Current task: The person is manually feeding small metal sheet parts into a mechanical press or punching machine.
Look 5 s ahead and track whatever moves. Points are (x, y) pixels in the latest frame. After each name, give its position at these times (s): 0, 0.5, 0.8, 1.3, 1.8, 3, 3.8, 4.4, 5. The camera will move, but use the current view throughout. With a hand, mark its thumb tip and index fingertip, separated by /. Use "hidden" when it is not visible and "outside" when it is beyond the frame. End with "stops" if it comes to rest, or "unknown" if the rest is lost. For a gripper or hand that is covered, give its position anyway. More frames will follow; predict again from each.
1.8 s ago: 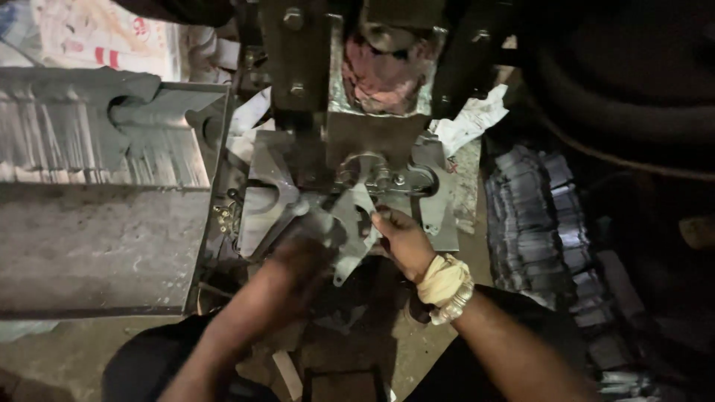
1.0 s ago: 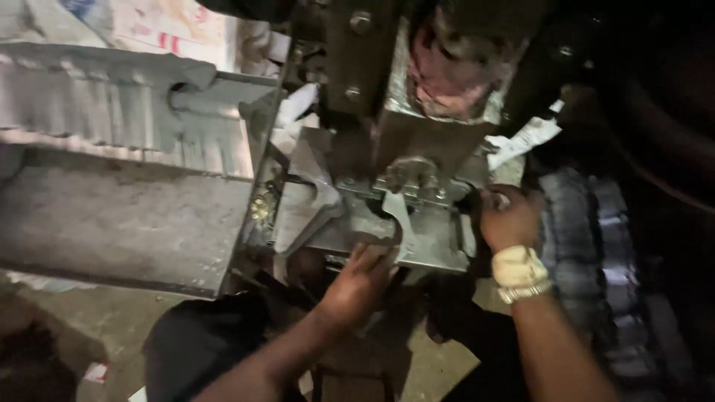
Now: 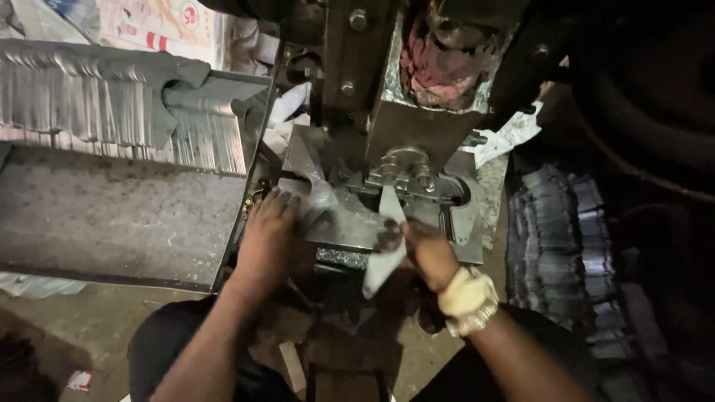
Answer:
flat notched metal plate: (397, 234) (385, 219) (407, 230) (495, 210) (482, 180) (482, 180) hidden hidden hidden
flat notched metal plate: (317, 190) (312, 180) (368, 225) (402, 221) (401, 218) (392, 234) (478, 229) (472, 203) (472, 203)
flat notched metal plate: hidden hidden hidden (323, 190) (323, 190) (317, 188) (398, 224) (405, 217) (376, 268)
left hand: (305, 229)/(299, 198) (302, 226)/(306, 196) (350, 270)/(366, 245) (386, 270)/(392, 240) (385, 266)/(393, 238) (298, 233)/(302, 201) (375, 274)/(385, 257) (386, 268)/(395, 240) (346, 263)/(353, 244)
right hand: (404, 223)/(391, 233) (396, 216)/(384, 223) (407, 220)/(399, 226) (495, 203)/(493, 202) (459, 211)/(461, 197) (398, 216)/(388, 224) (490, 221)/(489, 217) (466, 204)/(468, 196) (395, 274)/(390, 256)

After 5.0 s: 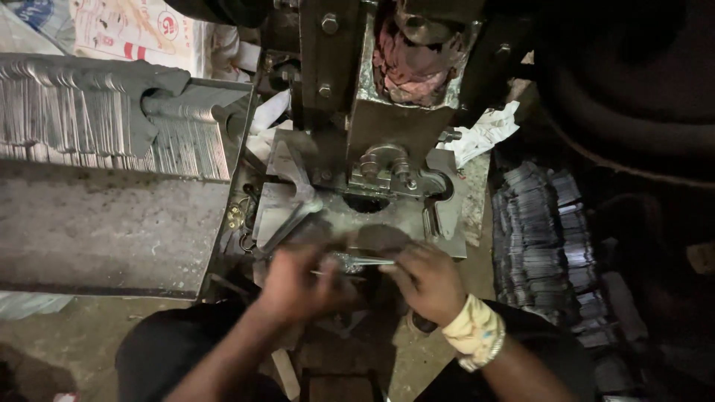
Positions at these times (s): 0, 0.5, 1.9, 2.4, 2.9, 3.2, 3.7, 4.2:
flat notched metal plate: (363, 260) (381, 230) hidden (474, 197) (474, 197) (474, 197) (474, 197) hidden
flat notched metal plate: (304, 195) (306, 190) hidden hidden (389, 240) (386, 234) (386, 232) (464, 202)
flat notched metal plate: hidden hidden hidden hidden (317, 191) (320, 190) (365, 222) (393, 221)
left hand: (335, 258)/(340, 240) (289, 229)/(290, 201) (339, 274)/(353, 247) (383, 287)/(389, 266) (301, 238)/(294, 200) (299, 229)/(301, 201) (359, 276)/(370, 257) (374, 274)/(384, 244)
right hand: (383, 267)/(377, 249) (387, 216)/(378, 225) (406, 186)/(406, 181) (366, 253)/(361, 236) (395, 220)/(381, 228) (393, 212)/(381, 222) (399, 221)/(394, 228) (479, 190)/(478, 189)

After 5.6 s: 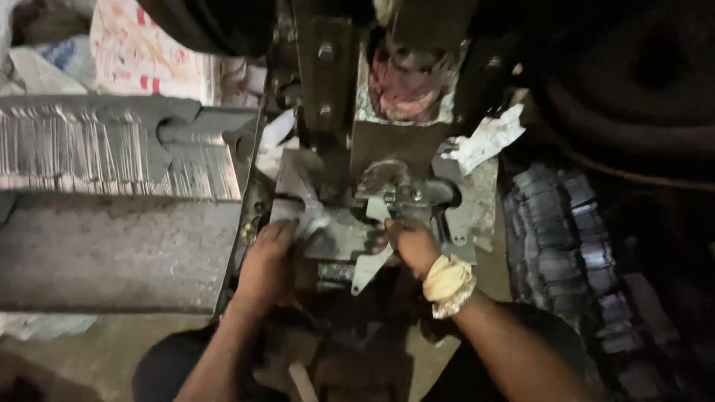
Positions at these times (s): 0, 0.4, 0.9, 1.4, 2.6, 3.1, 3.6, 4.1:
flat notched metal plate: (382, 240) (387, 237) (428, 243) (464, 193) (463, 201) (463, 201) hidden hidden
flat notched metal plate: (313, 209) (314, 204) (390, 227) (393, 223) (383, 244) (387, 241) (447, 231) (459, 200)
flat notched metal plate: hidden hidden hidden (314, 206) (314, 206) (315, 201) (382, 227) (391, 222)
left hand: (287, 254)/(294, 223) (306, 249)/(307, 216) (370, 274)/(377, 253) (380, 271)/(386, 246) (300, 244)/(298, 218) (298, 244)/(302, 211) (362, 282)/(375, 248) (375, 278)/(389, 242)
right hand: (387, 221)/(381, 233) (390, 217)/(380, 228) (441, 242)/(438, 240) (473, 184)/(473, 177) (388, 222)/(380, 232) (393, 223)/(385, 231) (460, 232)/(459, 226) (466, 181)/(466, 173)

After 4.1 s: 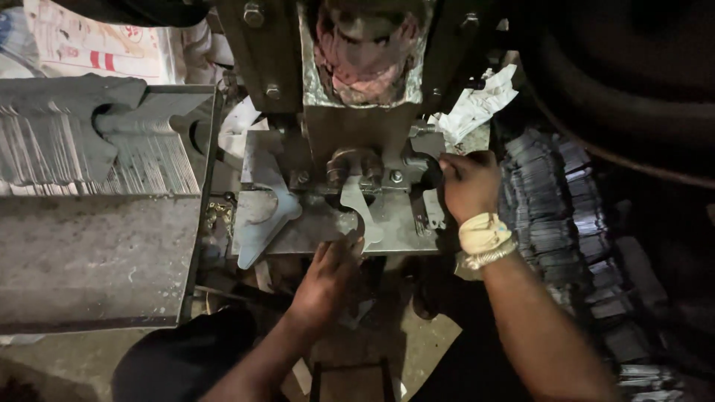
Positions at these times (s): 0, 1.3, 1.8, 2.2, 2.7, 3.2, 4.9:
flat notched metal plate: (364, 216) (362, 233) (365, 231) (455, 210) (438, 183) (440, 201) hidden
flat notched metal plate: (285, 204) (285, 204) (285, 206) (365, 217) (362, 219) (352, 228) hidden
left hand: (349, 278)/(362, 239) (262, 245)/(263, 215) (276, 249)/(282, 221) (342, 274)/(353, 243) (347, 270)/(355, 238) (343, 291)/(345, 266) (363, 257)/(362, 245)
right hand: (447, 165)/(446, 155) (367, 214)/(357, 223) (374, 216)/(366, 220) (467, 200)/(463, 199) (445, 167)/(451, 159) (363, 272)/(348, 245) (466, 177)/(467, 175)

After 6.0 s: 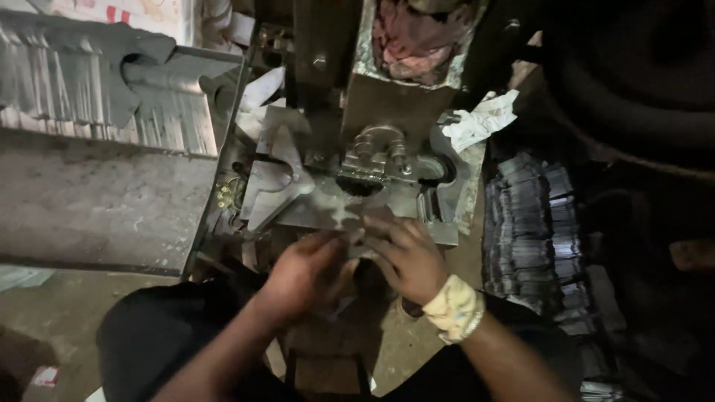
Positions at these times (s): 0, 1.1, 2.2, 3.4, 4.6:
flat notched metal plate: (357, 237) (371, 213) (447, 187) (447, 187) hidden
flat notched metal plate: (299, 179) (355, 214) (375, 205) (364, 220) (450, 183)
flat notched metal plate: hidden (296, 183) (296, 183) (296, 183) (376, 207)
left hand: (345, 262)/(350, 233) (325, 256)/(336, 231) (354, 258)/(366, 228) (274, 220)/(275, 192) (356, 253)/(367, 223)
right hand: (377, 254)/(367, 234) (377, 207)/(374, 213) (473, 166)/(464, 171) (371, 200)/(360, 208) (458, 164)/(462, 156)

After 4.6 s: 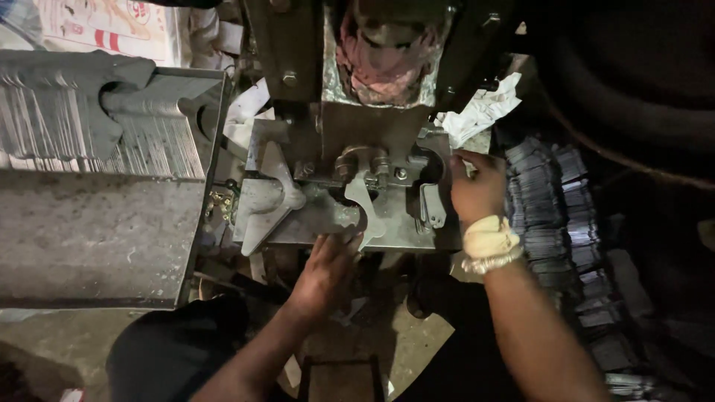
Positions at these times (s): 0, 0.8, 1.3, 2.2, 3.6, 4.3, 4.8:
flat notched metal plate: (370, 214) (359, 245) (361, 227) (453, 195) (442, 181) (442, 181) hidden
flat notched metal plate: (289, 195) (289, 195) (289, 195) (368, 208) (362, 221) (362, 226) (467, 202)
flat notched metal plate: hidden hidden hidden (290, 191) (290, 191) (328, 217) (382, 224)
left hand: (353, 264)/(361, 233) (291, 251)/(282, 218) (264, 237)/(268, 209) (343, 263)/(359, 228) (265, 236)/(266, 205) (298, 260)/(311, 237) (350, 284)/(364, 262)
right hand: (452, 164)/(456, 155) (364, 257)/(361, 253) (365, 206)/(354, 215) (470, 179)/(468, 177) (367, 207)/(356, 215) (371, 208)/(365, 213) (478, 198)/(477, 195)

